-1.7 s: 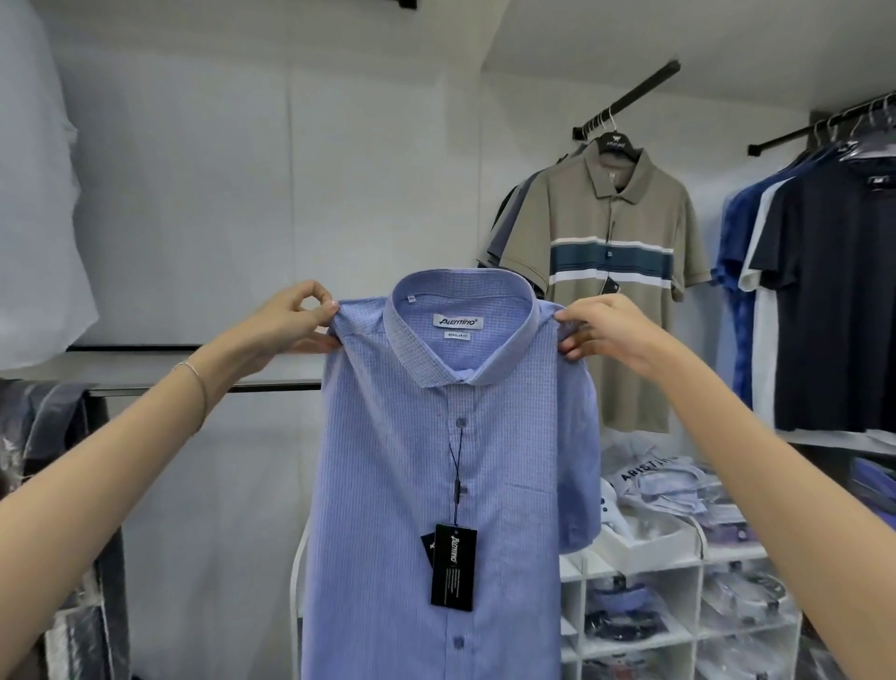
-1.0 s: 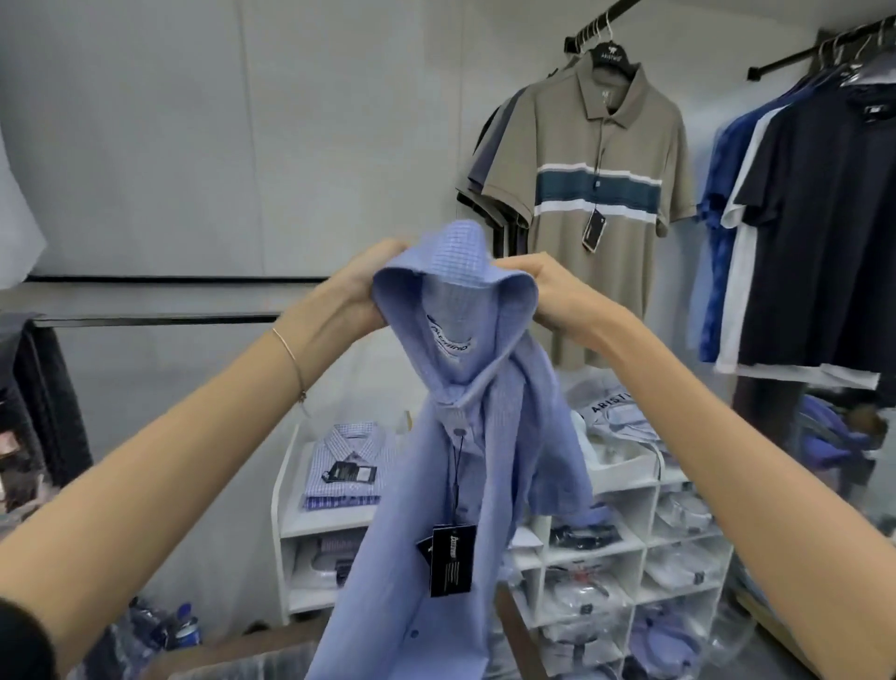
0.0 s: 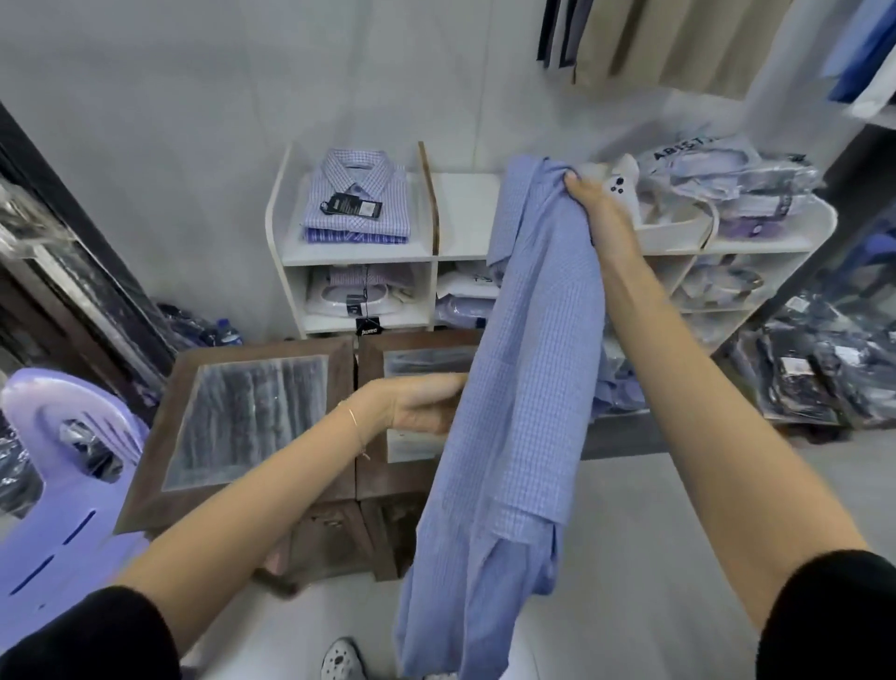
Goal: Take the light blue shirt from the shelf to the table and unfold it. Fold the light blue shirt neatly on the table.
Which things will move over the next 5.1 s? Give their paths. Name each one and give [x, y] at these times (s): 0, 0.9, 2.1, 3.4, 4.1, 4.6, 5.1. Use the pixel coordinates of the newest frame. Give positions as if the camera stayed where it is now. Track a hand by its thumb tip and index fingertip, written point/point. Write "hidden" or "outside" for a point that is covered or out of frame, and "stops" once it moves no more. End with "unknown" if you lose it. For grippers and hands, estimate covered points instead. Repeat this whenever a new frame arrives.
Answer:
light blue shirt: [518, 407] [415, 423] [375, 471] [338, 412] [334, 424] [340, 433] [349, 434]
left hand: [501, 383]/[508, 404] [334, 317]/[329, 336] [229, 442]/[224, 441] [347, 376]/[355, 368] [198, 461]/[189, 430] [155, 502]/[147, 504] [167, 500]/[153, 513]
right hand: [557, 183]/[552, 189] [477, 295]/[486, 271] [482, 396]/[498, 405] [356, 350]/[362, 344] [427, 395]/[437, 386] [491, 456]/[506, 434] [522, 439]/[528, 445]

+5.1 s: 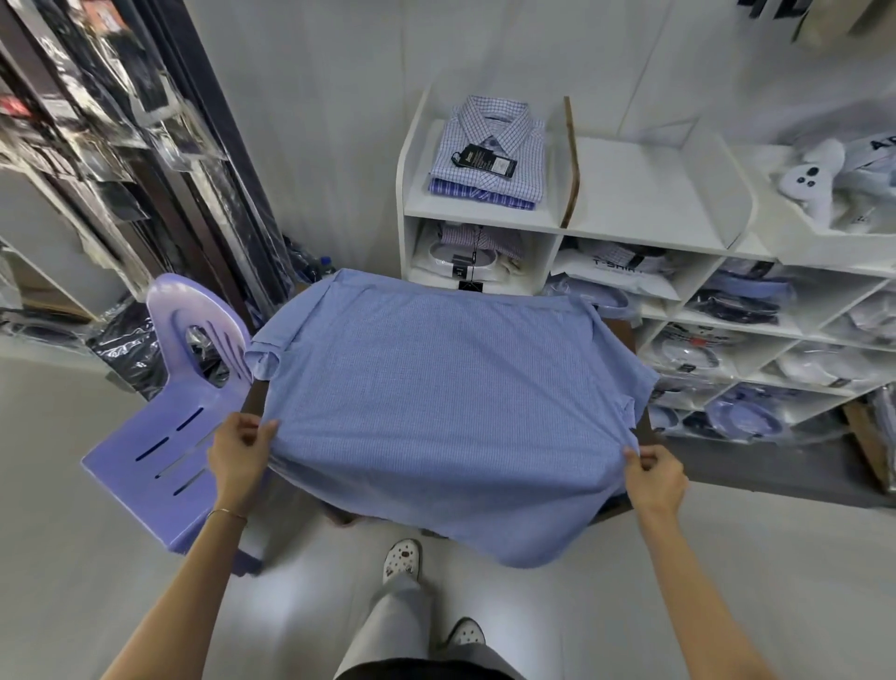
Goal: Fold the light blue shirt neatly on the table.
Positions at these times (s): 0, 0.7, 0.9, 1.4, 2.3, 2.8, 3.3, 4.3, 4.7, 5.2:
light blue shirt: [448, 400] [436, 392] [433, 389] [441, 380] [453, 360] [473, 388] [475, 387] [514, 383] [525, 378] [490, 375]
left hand: [276, 420]/[263, 430] [490, 403]/[499, 399] [517, 426]/[537, 420] [367, 303]/[367, 287] [352, 262]/[350, 284] [225, 451]/[225, 449] [298, 456]/[282, 468] [425, 482]/[419, 477] [414, 419]/[397, 455] [396, 339]/[389, 348]
right hand: [629, 448]/[633, 456] [650, 384]/[648, 398] [690, 379]/[676, 391] [519, 320]/[512, 313] [407, 279]/[381, 320] [392, 321]/[394, 328] [403, 309]/[401, 317] [495, 304]/[490, 309] [524, 342]/[552, 360] [452, 278]/[447, 281]

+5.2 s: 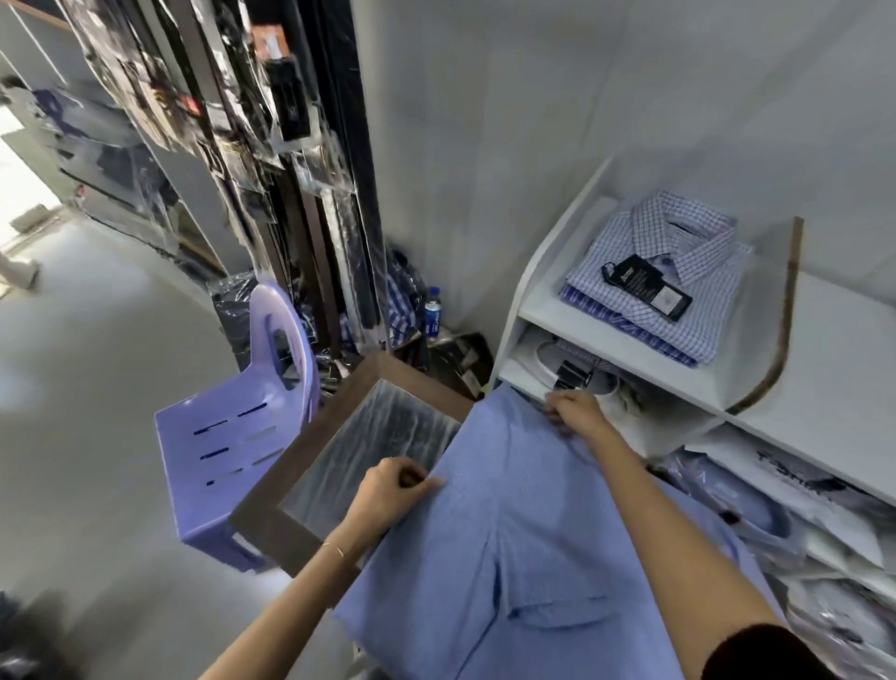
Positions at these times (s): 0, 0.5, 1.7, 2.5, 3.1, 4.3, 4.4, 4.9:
light blue shirt: [546, 575] [525, 534] [531, 613] [576, 624] [577, 630] [567, 620] [566, 619] [559, 605]
left hand: [445, 478]/[433, 485] [431, 469]/[425, 490] outside [511, 604]/[486, 545] [605, 626]/[561, 533] [486, 551]/[482, 581] [481, 568]/[474, 605] [420, 487]/[418, 485]
right hand: [548, 404]/[541, 408] [498, 372]/[498, 375] [434, 520]/[458, 503] [590, 509]/[616, 518] [611, 530]/[630, 546] [542, 455]/[552, 467] [548, 468]/[557, 482] [552, 479]/[571, 492]

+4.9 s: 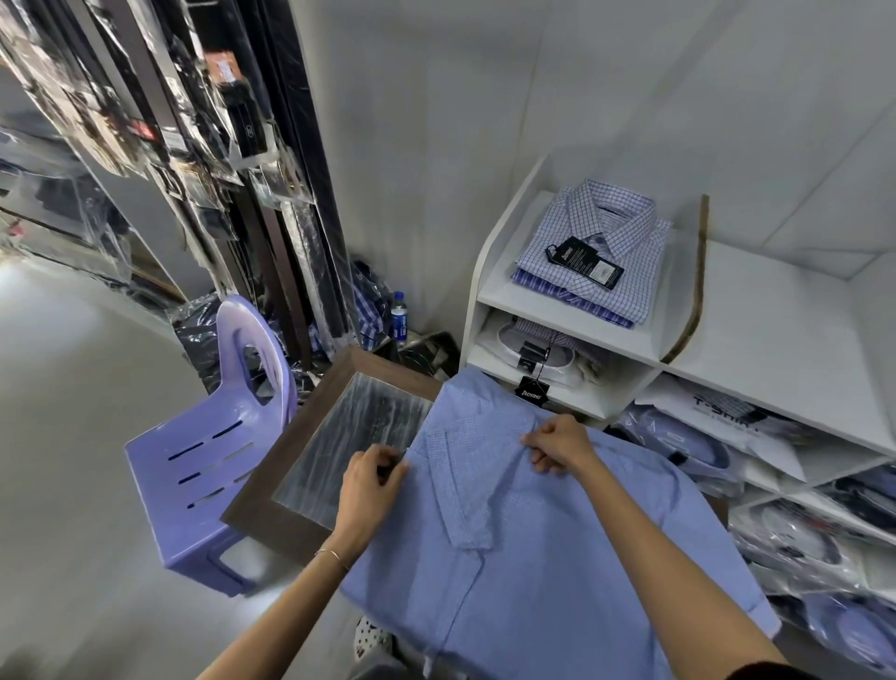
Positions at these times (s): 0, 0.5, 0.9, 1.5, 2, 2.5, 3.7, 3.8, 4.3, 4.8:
light blue shirt: [539, 547] [532, 547] [535, 496] [528, 464] [532, 470] [544, 479] [514, 543] [513, 545] [519, 540] [527, 545]
left hand: [404, 462]/[402, 460] [427, 433]/[418, 434] [423, 425]/[429, 416] [464, 343]/[456, 364] [473, 352]/[471, 362] [470, 344]/[467, 357] [499, 399]/[499, 419] [495, 395]/[494, 413] [486, 399]/[462, 402] [496, 413]/[483, 410]
right hand: [522, 442]/[540, 448] [539, 421]/[536, 424] [505, 375]/[498, 381] [473, 351]/[468, 348] [497, 380]/[495, 377] [523, 399]/[523, 393] [484, 532]/[489, 547] [489, 532]/[489, 552] [454, 538]/[460, 509] [442, 508]/[446, 493]

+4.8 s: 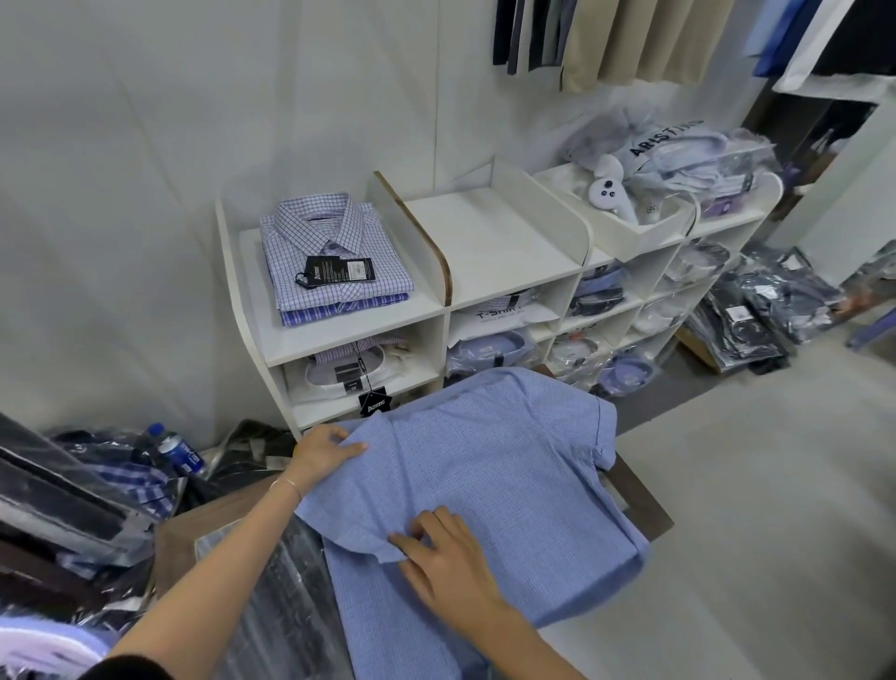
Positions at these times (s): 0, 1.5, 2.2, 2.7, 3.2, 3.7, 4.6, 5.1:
light blue shirt: [476, 512] [462, 535] [464, 532] [459, 524] [488, 490] [483, 496] [428, 548] [416, 518]
left hand: [368, 444]/[355, 452] [472, 584]/[466, 585] [472, 578]/[466, 571] [503, 395]/[517, 400] [533, 383]/[547, 364] [519, 370]/[509, 366] [365, 406]/[373, 407] [405, 369]/[395, 390]
right hand: [400, 560]/[392, 546] [487, 671]/[490, 677] outside [631, 580]/[653, 566] [639, 569]/[636, 577] [646, 596]/[666, 602] [522, 639]/[554, 670] [461, 505]/[481, 496]

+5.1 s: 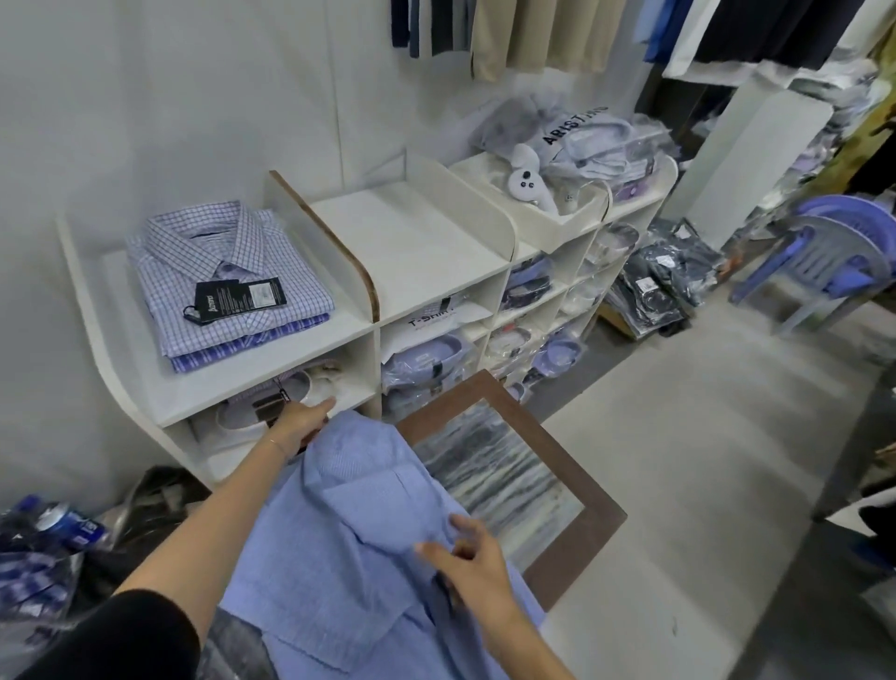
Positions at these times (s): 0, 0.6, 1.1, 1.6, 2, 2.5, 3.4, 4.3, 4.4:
light blue shirt: [371, 568] [367, 542] [368, 545] [381, 586] [391, 604] [405, 618] [403, 624] [428, 672] outside
left hand: [337, 397]/[328, 421] [361, 404]/[357, 419] [352, 394]/[357, 370] [382, 417]/[392, 409] [465, 544]/[473, 536] [407, 654]/[393, 646] outside outside outside
right hand: [420, 549]/[439, 533] [359, 561]/[355, 568] [354, 622]/[338, 587] [442, 602]/[440, 623] outside outside outside outside outside

